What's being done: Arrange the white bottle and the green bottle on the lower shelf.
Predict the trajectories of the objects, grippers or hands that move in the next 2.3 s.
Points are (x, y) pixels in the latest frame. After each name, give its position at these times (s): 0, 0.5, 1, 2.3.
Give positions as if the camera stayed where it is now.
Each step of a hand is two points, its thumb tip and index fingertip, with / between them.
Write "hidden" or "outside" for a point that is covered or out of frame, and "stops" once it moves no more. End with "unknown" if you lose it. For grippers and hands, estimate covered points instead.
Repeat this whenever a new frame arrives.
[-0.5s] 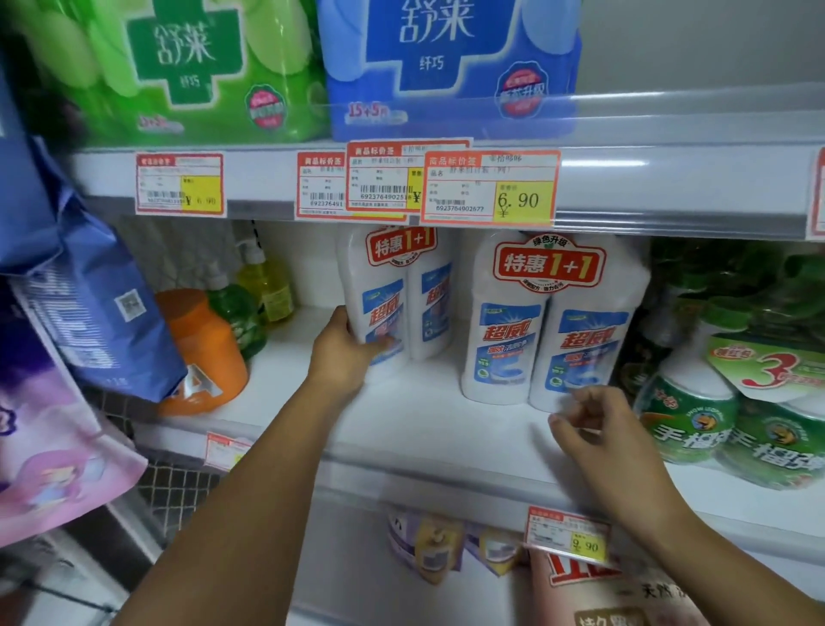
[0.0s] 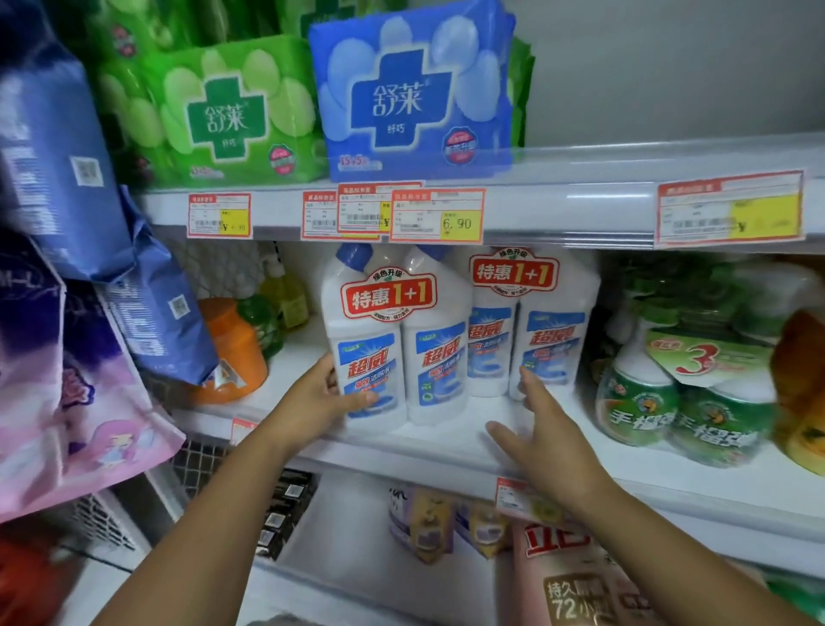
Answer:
white cleaner bottle twin pack: (397, 336) (511, 341) stops
left hand: (381, 396)/(372, 361) (482, 397)/(469, 355) (492, 388)/(470, 344) (669, 435)/(611, 364)
right hand: (487, 423)/(521, 363) (537, 412)/(570, 347) (552, 408)/(578, 348) (710, 434)/(789, 372)

